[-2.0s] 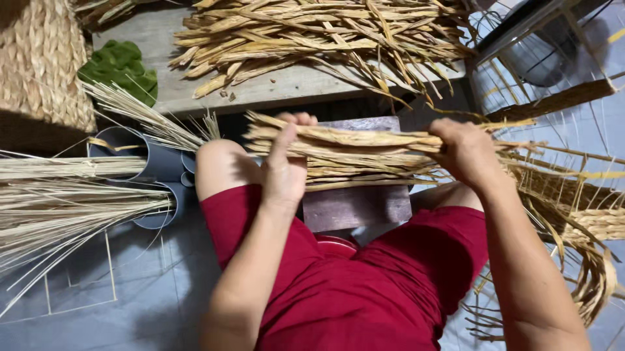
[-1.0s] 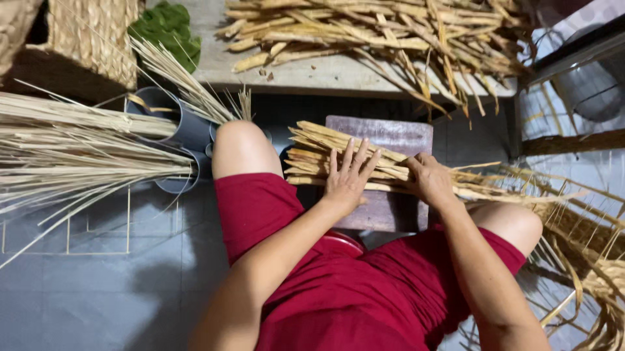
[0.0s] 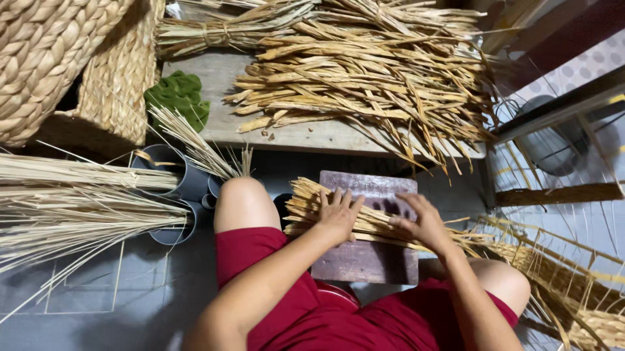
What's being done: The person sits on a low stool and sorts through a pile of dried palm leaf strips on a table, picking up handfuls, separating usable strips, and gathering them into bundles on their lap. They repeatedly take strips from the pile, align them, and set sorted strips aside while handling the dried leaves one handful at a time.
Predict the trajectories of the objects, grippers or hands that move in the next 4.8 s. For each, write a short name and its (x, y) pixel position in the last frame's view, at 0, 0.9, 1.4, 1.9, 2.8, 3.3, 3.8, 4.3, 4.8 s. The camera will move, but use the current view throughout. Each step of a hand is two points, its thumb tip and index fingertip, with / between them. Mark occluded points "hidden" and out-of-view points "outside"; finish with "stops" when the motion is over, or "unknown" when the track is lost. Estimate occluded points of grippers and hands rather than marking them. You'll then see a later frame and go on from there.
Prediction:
handful of dried palm strips: hidden (362, 95) (347, 114) (327, 134) (303, 140) (298, 136) (303, 135) (307, 134) (317, 129)
left hand: (354, 239)/(364, 194) (351, 166)/(350, 155) (347, 141)/(343, 126) (262, 119)/(279, 125) (307, 116)/(315, 122) (307, 114)/(312, 116) (310, 115)/(314, 114) (317, 117)/(319, 113) (324, 122)/(328, 113)
right hand: (392, 220)/(399, 194) (344, 97)/(349, 76) (349, 119)/(349, 106) (389, 124)/(386, 117) (360, 66)/(371, 33) (358, 65)/(368, 57) (376, 54)/(379, 46) (382, 56)/(381, 68) (319, 127)/(314, 96)

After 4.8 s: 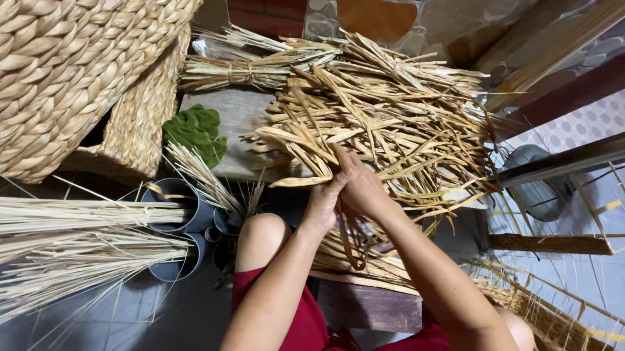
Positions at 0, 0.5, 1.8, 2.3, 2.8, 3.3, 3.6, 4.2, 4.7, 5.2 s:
handful of dried palm strips: (334, 175) (327, 181) (406, 269) (443, 300) (441, 307) (443, 310) (442, 314) (437, 314) (408, 318) (425, 326)
left hand: (343, 170)/(344, 159) (334, 163)/(336, 162) (412, 307)/(426, 275) (445, 346)/(465, 315) outside/(463, 324) outside/(457, 326) outside/(461, 311) (435, 348)/(454, 308) (433, 342)/(448, 304) (444, 346)/(449, 320)
right hand: (337, 173)/(334, 144) (366, 139)/(374, 133) (600, 287)/(570, 207) outside/(580, 255) outside/(531, 282) outside/(499, 298) outside/(494, 290) outside/(488, 289) outside/(439, 298) (433, 310)/(424, 272)

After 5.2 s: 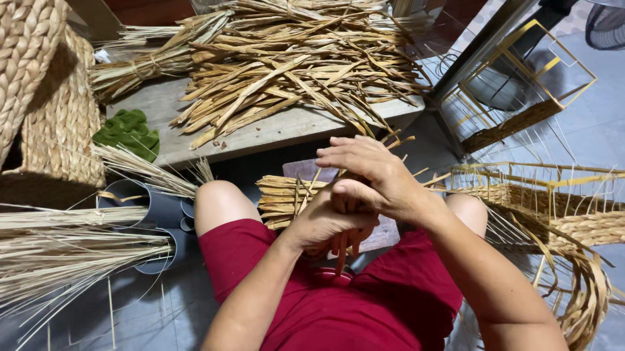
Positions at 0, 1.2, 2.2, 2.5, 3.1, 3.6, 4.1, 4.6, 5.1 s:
bundle of dried palm strips: (293, 198) (293, 198) (293, 198) (293, 198) (293, 198) (345, 196) (344, 195) (330, 199) (330, 199)
handful of dried palm strips: (349, 210) (338, 192) (330, 179) (335, 193) (341, 192) (347, 192) (348, 192) hidden hidden
left hand: (372, 221)/(374, 199) (353, 195)/(352, 169) (251, 169)/(244, 160) (265, 184)/(260, 183) (320, 212)/(293, 176) (321, 212)/(323, 175) (318, 202)/(315, 169) (299, 131)/(297, 124) (247, 101)/(240, 91)
right hand: (346, 191)/(332, 164) (405, 190)/(390, 118) (415, 183)/(411, 167) (398, 193)/(396, 184) (392, 194)/(395, 180) (387, 210)/(388, 179) (385, 187)/(388, 161) (292, 90)/(277, 66) (257, 107)/(249, 99)

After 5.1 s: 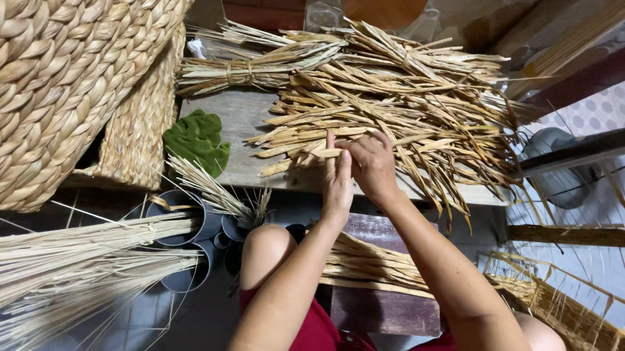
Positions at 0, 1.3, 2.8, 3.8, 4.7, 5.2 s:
handful of dried palm strips: (361, 151) (403, 98) (439, 249) (415, 279) (435, 283) (422, 291)
left hand: (340, 151)/(331, 133) (320, 139)/(326, 137) (369, 245)/(383, 230) (377, 265)/(382, 241) (418, 299)/(413, 281) (389, 280)/(386, 261)
right hand: (343, 156)/(338, 145) (396, 106)/(408, 99) (414, 267)/(407, 264) (404, 301)/(404, 305) (422, 295)/(411, 288) (407, 309)/(398, 302)

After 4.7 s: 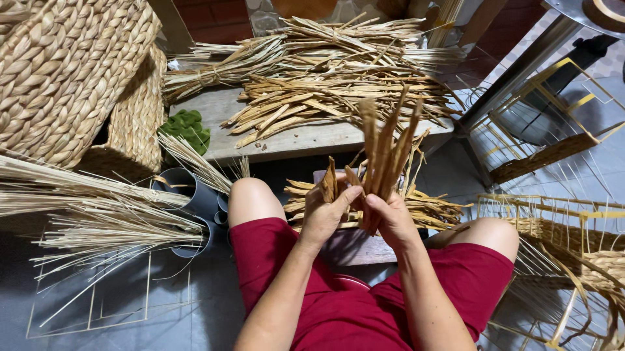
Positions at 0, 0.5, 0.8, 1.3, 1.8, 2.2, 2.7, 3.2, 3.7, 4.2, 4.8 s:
handful of dried palm strips: (374, 180) (360, 183) (355, 182) (344, 186) (342, 194) (354, 192) (347, 191) (345, 191) (360, 212) (336, 184) (367, 202)
left hand: (357, 189)/(353, 180) (320, 167)/(319, 158) (332, 178)/(313, 148) (347, 182)/(347, 170) (335, 177)/(339, 169) (362, 193)/(364, 180) (354, 187)/(358, 179) (350, 193)/(360, 186) (377, 212)/(374, 200) (293, 170)/(299, 168) (309, 198)/(316, 200)
right hand: (370, 197)/(363, 196) (360, 209)/(355, 209) (355, 211)/(352, 208) (352, 214)/(350, 217) (362, 204)/(356, 206) (364, 205)/(357, 203) (365, 212)/(355, 201) (366, 221)/(360, 189) (329, 190)/(310, 159) (382, 203)/(368, 167) (406, 216)/(402, 199)

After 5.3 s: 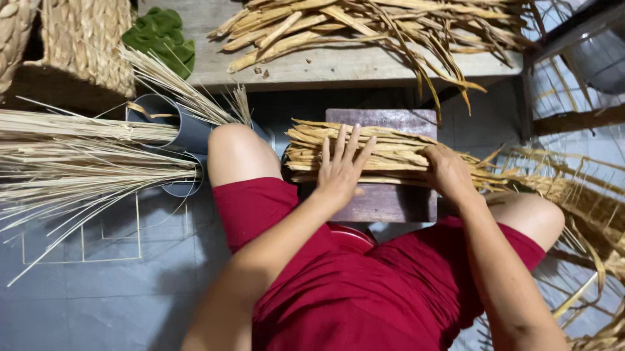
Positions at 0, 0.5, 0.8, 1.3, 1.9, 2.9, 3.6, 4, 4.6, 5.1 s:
bundle of dried palm strips: (381, 174) (378, 154) (375, 151) (369, 154) (368, 153) (364, 147) (369, 142) (378, 136) (395, 151) (395, 151)
single dried palm strip: hidden hidden hidden hidden hidden hidden hidden (298, 128) (327, 106) (369, 119)
left hand: (360, 194)/(371, 138) (354, 163)/(366, 126) (357, 162)/(367, 122) (241, 75)/(234, 64) (264, 79)/(262, 76) (296, 120)/(296, 116) (296, 119)/(295, 114) (289, 126)/(289, 124) (288, 137)/(287, 132) (346, 144)/(353, 127)
right hand: (422, 171)/(421, 153) (405, 185)/(418, 133) (409, 178)/(413, 136) (418, 181)/(417, 145) (417, 180)/(415, 145) (415, 184)/(411, 145) (414, 183)/(412, 148) (408, 176)/(412, 139) (401, 163)/(399, 145) (369, 143)/(350, 141)

